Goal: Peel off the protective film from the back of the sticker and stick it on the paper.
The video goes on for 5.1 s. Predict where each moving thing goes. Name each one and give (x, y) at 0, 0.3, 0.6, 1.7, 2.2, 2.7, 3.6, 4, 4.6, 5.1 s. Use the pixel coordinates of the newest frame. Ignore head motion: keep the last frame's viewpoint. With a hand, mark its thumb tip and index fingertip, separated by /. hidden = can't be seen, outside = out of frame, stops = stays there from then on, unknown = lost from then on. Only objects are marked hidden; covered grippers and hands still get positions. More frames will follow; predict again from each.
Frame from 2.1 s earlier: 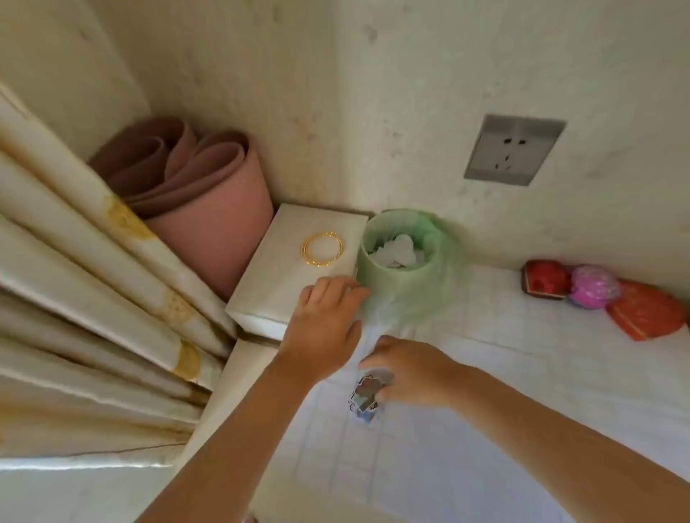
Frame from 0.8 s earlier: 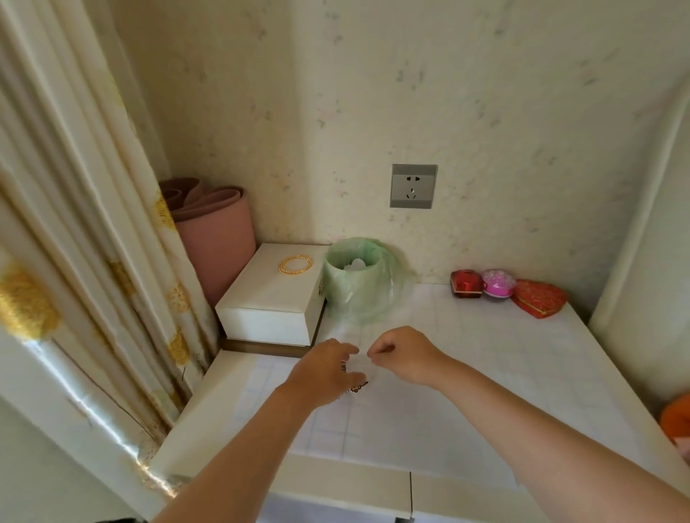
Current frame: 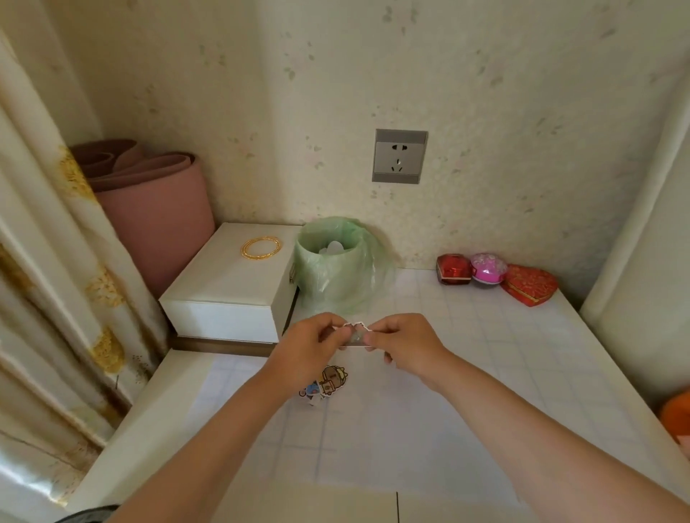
green and brown cartoon sticker: (356, 334) (391, 333) (385, 337) (369, 344) (368, 339) (364, 345) (347, 336) (346, 328) (350, 329) (356, 331)
white sheet of paper: (424, 404) (432, 410) (437, 431) (430, 426) stops
left hand: (350, 328)/(353, 327) (381, 398)/(379, 344) (392, 414)/(385, 355) (378, 334)/(373, 349) (375, 327)/(375, 340) (371, 332)/(367, 336) (352, 322)/(355, 324) (355, 326)/(359, 331) (359, 329)/(362, 332) (358, 328)/(364, 327)
right hand: (366, 336)/(365, 338) (401, 330)/(400, 341) (398, 333)/(392, 338) (387, 342)/(383, 356) (385, 334)/(378, 343) (381, 331)/(377, 338) (368, 324)/(360, 329) (368, 327)/(362, 337) (372, 331)/(363, 343) (368, 328)/(360, 334)

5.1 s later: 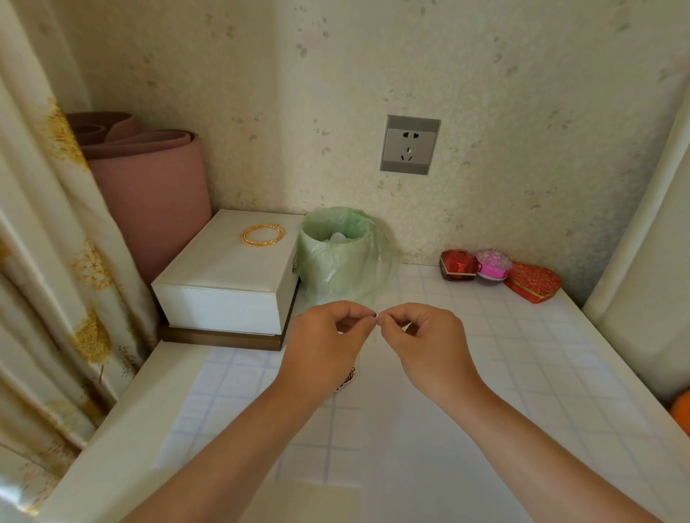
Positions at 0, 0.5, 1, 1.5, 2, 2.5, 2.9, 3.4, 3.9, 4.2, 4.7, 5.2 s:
green and brown cartoon sticker: (369, 319) (371, 318) (366, 315) (273, 249) (283, 252) (363, 289) (404, 318) (411, 314) (433, 314) (414, 323) (384, 339) (374, 342)
white sticker backing film: hidden (378, 322) (379, 320) (345, 222) hidden hidden hidden hidden hidden hidden hidden hidden
left hand: (371, 316)/(377, 315) (368, 311)/(368, 323) (372, 307)/(366, 316) (283, 264)/(289, 278) (297, 268)/(302, 279) (358, 299)/(352, 307) (381, 319)/(380, 307) (379, 312)/(383, 317) (380, 346)/(381, 324) (384, 373)/(381, 333) (375, 386)/(374, 344) (376, 389)/(370, 349)
right hand: (382, 316)/(373, 323) (380, 313)/(375, 326) (382, 305)/(380, 318) (356, 218)/(350, 231) (338, 217)/(338, 231) (384, 292)/(381, 305) (414, 314)/(415, 328) (410, 310)/(415, 317) (426, 305)/(427, 317) (412, 319)/(413, 328) (380, 331)/(391, 343) (378, 333)/(384, 342)

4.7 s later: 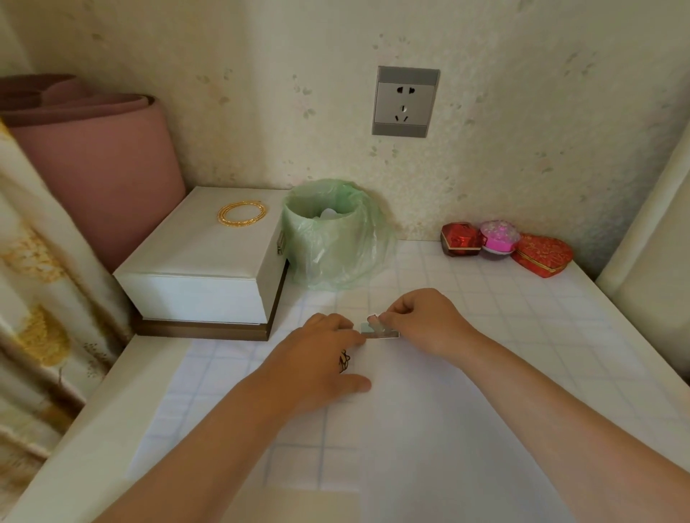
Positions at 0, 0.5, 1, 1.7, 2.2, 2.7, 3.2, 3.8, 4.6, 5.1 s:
yellow capybara sticker: (344, 361) (344, 361) hidden hidden hidden hidden hidden hidden (323, 363) (334, 319)
left hand: (373, 377)/(370, 330) (373, 380)/(365, 335) (374, 367)/(378, 332) (384, 366)/(379, 351) (366, 335)/(358, 338) (393, 361)/(394, 323) (363, 355)/(370, 326) (361, 351)/(361, 329) (313, 376)/(321, 347) (325, 314)/(330, 315)
right hand: (377, 315)/(389, 328) (374, 318)/(381, 327) (373, 318)/(389, 315) (409, 352)/(398, 348) (408, 349)/(402, 352) (409, 351)/(400, 338) (408, 356)/(393, 338) (411, 357)/(404, 357) (329, 366)/(330, 349) (340, 325)/(342, 320)

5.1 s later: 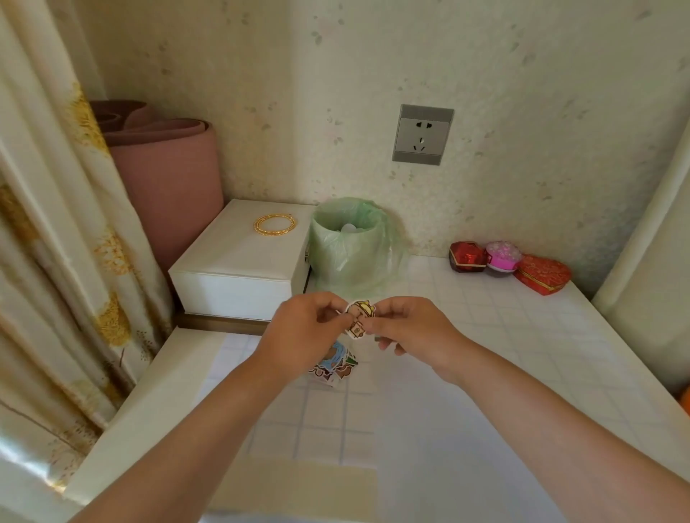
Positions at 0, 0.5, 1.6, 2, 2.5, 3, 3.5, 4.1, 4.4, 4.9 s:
yellow capybara sticker: (359, 318) (363, 341) (351, 355) stops
blue cartoon sticker: (333, 357) (331, 349) (364, 313) (393, 303) (403, 299) (398, 294) (393, 295) stops
left hand: (351, 314)/(356, 314) (341, 362)/(331, 341) (366, 304)/(367, 310) (394, 295)/(395, 300) (406, 293)/(410, 294) (401, 288)/(404, 288) stops
right hand: (363, 324)/(364, 320) (377, 339)/(371, 341) (377, 310)/(369, 311) (405, 297)/(401, 302) (414, 294)/(407, 302) (416, 287)/(405, 296) (410, 287)/(399, 295) (406, 288)/(397, 297) (403, 292)/(398, 301) (408, 288)/(399, 305)

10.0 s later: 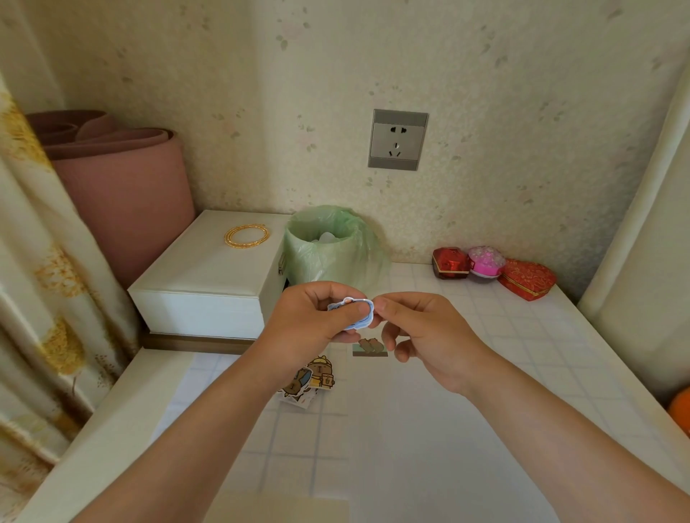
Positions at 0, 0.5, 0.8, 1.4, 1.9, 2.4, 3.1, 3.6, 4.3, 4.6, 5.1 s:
blue cartoon sticker: (355, 313) (356, 313) (355, 313) (364, 339) (354, 337) (360, 329) (352, 326) (352, 333) (354, 324) (366, 318) (306, 274)
left hand: (366, 306)/(369, 302) (366, 306)/(370, 302) (366, 306)/(370, 302) (372, 317)/(375, 320) (362, 315)/(369, 319) (364, 310)/(369, 310) (359, 312)/(365, 313) (363, 320)/(368, 321) (362, 312)/(357, 296) (367, 313)/(370, 321) (288, 281)/(285, 288)
right hand: (376, 304)/(363, 313) (375, 303)/(364, 312) (377, 303)/(367, 313) (376, 309)/(374, 318) (370, 313)/(370, 314) (376, 308)/(372, 312) (373, 317)/(364, 327) (370, 327)/(365, 338) (375, 317)/(363, 332) (375, 314)/(367, 325) (391, 295)/(381, 300)

